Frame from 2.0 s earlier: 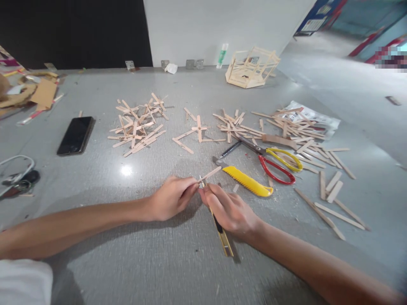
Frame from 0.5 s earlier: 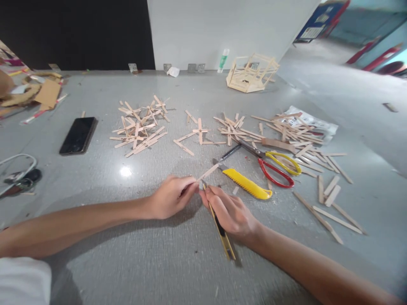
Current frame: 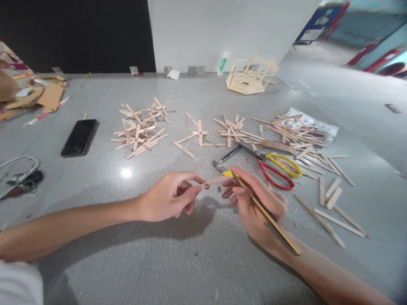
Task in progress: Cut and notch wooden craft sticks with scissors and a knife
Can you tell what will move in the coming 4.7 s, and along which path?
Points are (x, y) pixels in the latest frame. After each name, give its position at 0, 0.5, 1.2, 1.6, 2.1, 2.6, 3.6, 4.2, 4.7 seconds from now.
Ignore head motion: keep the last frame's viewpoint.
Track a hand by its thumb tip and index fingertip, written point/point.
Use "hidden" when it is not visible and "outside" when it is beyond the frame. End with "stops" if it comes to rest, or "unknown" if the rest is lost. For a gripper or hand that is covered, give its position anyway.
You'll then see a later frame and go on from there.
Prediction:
slim gold utility knife: (266, 213) (296, 247) (281, 246) (231, 226) (231, 219) (228, 214) (223, 214) (227, 216) (230, 229)
notched wooden craft stick: (213, 182) (218, 203) (219, 197) (197, 191) (197, 190) (197, 187) (195, 186) (197, 177) (207, 182)
left hand: (205, 188)/(208, 193) (205, 200)/(205, 217) (199, 195)/(195, 210) (191, 188)/(186, 198) (194, 188)/(186, 197) (193, 187)/(188, 194) (192, 186)/(185, 194) (194, 180)/(188, 187) (195, 189)/(191, 204)
right hand: (231, 186)/(225, 174) (230, 200)/(225, 198) (245, 197)/(234, 186) (203, 200)/(205, 203) (202, 199)/(202, 200) (202, 195)/(204, 201) (197, 193)/(199, 202) (201, 194)/(204, 198) (206, 198)/(204, 202)

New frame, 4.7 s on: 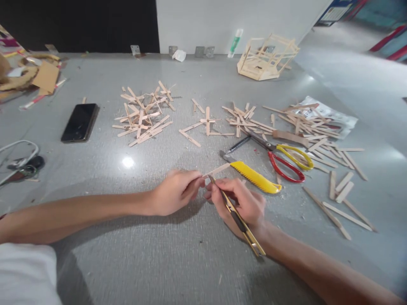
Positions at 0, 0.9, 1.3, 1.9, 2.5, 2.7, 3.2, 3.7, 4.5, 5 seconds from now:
slim gold utility knife: (238, 219) (233, 222) (226, 222) (224, 225) (224, 230) (223, 229) (221, 228) (223, 227) (220, 228) (219, 226)
right hand: (213, 188)/(211, 192) (212, 192)/(205, 196) (208, 192)/(205, 199) (209, 192)/(207, 197) (208, 192)/(208, 197) (208, 193)/(208, 198) (207, 193)/(207, 199) (208, 192)/(207, 200) (209, 194)/(204, 195) (208, 193)/(205, 194)

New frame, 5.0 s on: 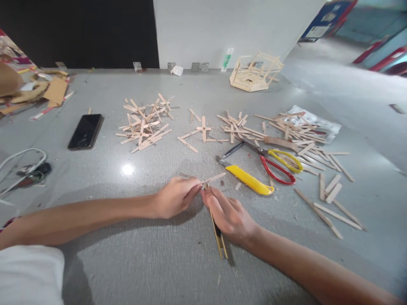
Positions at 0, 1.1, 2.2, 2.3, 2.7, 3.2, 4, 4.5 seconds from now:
slim gold utility knife: (216, 226) (218, 227) (219, 227) (220, 228) (221, 227) (221, 228) (229, 218) (251, 215)
notched wooden craft stick: (211, 179) (210, 177) (210, 179) (209, 179) (210, 180) (207, 176) (210, 178) (218, 157)
left hand: (202, 186)/(193, 198) (200, 184)/(193, 196) (200, 185)/(192, 197) (200, 185)/(192, 197) (200, 186)/(193, 198) (200, 182)/(190, 195) (200, 183)/(192, 197) (202, 166)/(207, 170)
right hand: (206, 196)/(203, 197) (206, 196)/(203, 199) (206, 196)/(202, 199) (205, 195)/(203, 201) (205, 194)/(206, 204) (205, 195)/(205, 206) (207, 190)/(208, 202) (225, 183)/(225, 188)

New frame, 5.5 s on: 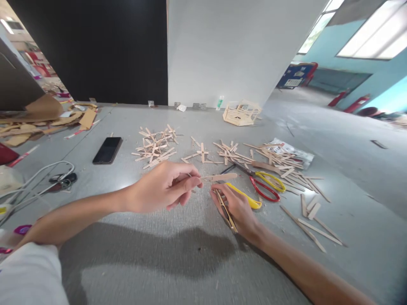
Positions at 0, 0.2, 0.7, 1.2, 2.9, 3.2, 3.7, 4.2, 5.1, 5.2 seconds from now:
slim gold utility knife: (226, 210) (225, 213) (214, 210) (212, 202) stops
notched wooden craft stick: (215, 178) (212, 174) (186, 158) (180, 165) hidden (183, 198) hidden hidden (194, 175) (198, 177)
slotted wooden craft stick: hidden hidden hidden hidden (192, 169) (197, 186) (200, 185) (208, 175) (214, 177) (215, 179)
wooden craft stick: (186, 161) (186, 161) (186, 161) (186, 161) hidden (185, 201) (195, 188) (200, 190) stops
left hand: (201, 181)/(197, 194) (198, 176)/(195, 190) (177, 159)/(170, 167) (171, 165)/(173, 170) unknown
right hand: (214, 193)/(209, 191) (212, 195)/(206, 192) (212, 195)/(200, 191) (225, 186)/(218, 176) (202, 170)/(203, 175) (207, 183)/(205, 187) (212, 188)/(205, 186) (215, 179)/(217, 182) (224, 187)/(221, 193) (226, 188)/(224, 193)

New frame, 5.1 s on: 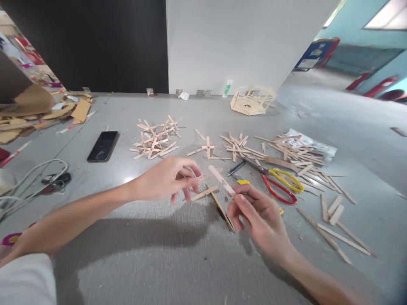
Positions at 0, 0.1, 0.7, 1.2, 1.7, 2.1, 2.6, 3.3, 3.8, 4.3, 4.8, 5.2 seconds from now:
slim gold utility knife: (220, 208) (220, 208) (220, 208) (220, 208) (220, 208) (220, 208) (220, 208) (220, 208) (220, 208) (220, 208) (216, 201) (218, 201)
notched wooden craft stick: (199, 178) (203, 181) (215, 192) (222, 203) (216, 203) (216, 199) (211, 199) (175, 167) (174, 168) hidden hidden hidden
slotted wooden craft stick: (222, 180) (224, 183) (220, 190) (216, 202) (212, 203) (214, 199) (213, 200) (184, 181) (170, 171) hidden hidden hidden
left hand: (200, 180)/(199, 182) (203, 185)/(201, 188) (212, 195)/(210, 201) (217, 204)/(216, 205) (213, 205)/(214, 208) (216, 203)/(215, 205) (216, 205)/(221, 206) (177, 171)/(168, 176) (181, 158)/(180, 166) (185, 168)/(193, 161) (187, 172)/(195, 165) (185, 174)/(194, 165)
right hand: (235, 194)/(231, 198) (238, 195)/(234, 199) (231, 198)/(232, 209) (219, 206)/(213, 215) (225, 212)/(221, 204) (227, 201)/(228, 214) (224, 198)/(225, 214) (216, 201)/(223, 223) (215, 202)/(227, 222) (217, 204)/(218, 216) (218, 206)/(220, 219) (216, 210)/(218, 223)

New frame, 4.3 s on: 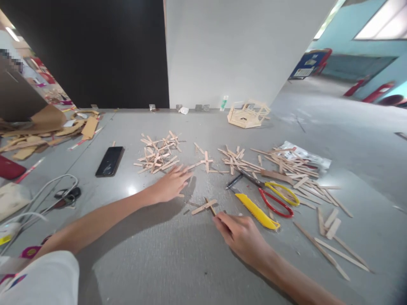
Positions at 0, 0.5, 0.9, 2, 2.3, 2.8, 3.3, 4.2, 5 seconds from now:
slim gold utility knife: (214, 214) (215, 214) (217, 214) (215, 227) (215, 227) (215, 227) (215, 227) (215, 227) (226, 199)
wooden craft stick: (204, 207) (204, 207) (204, 207) (204, 207) (204, 207) hidden hidden hidden (224, 202)
wooden craft stick: (194, 165) (194, 165) (196, 165) (186, 169) stops
left hand: (186, 181)/(194, 173) (188, 185)/(195, 177) (186, 186)/(195, 177) (182, 179)/(179, 185) (171, 160)/(174, 166) (147, 139)/(163, 135) (148, 136)/(162, 133) (145, 135)/(159, 135) (167, 154)/(178, 155)
right hand: (216, 216)/(218, 228) (217, 219)/(219, 231) (215, 222)/(217, 235) (249, 162)/(245, 164) (248, 154)/(244, 153) (188, 203)/(189, 211) (185, 213)/(182, 224) (190, 182)/(187, 190) (220, 203)/(215, 196)

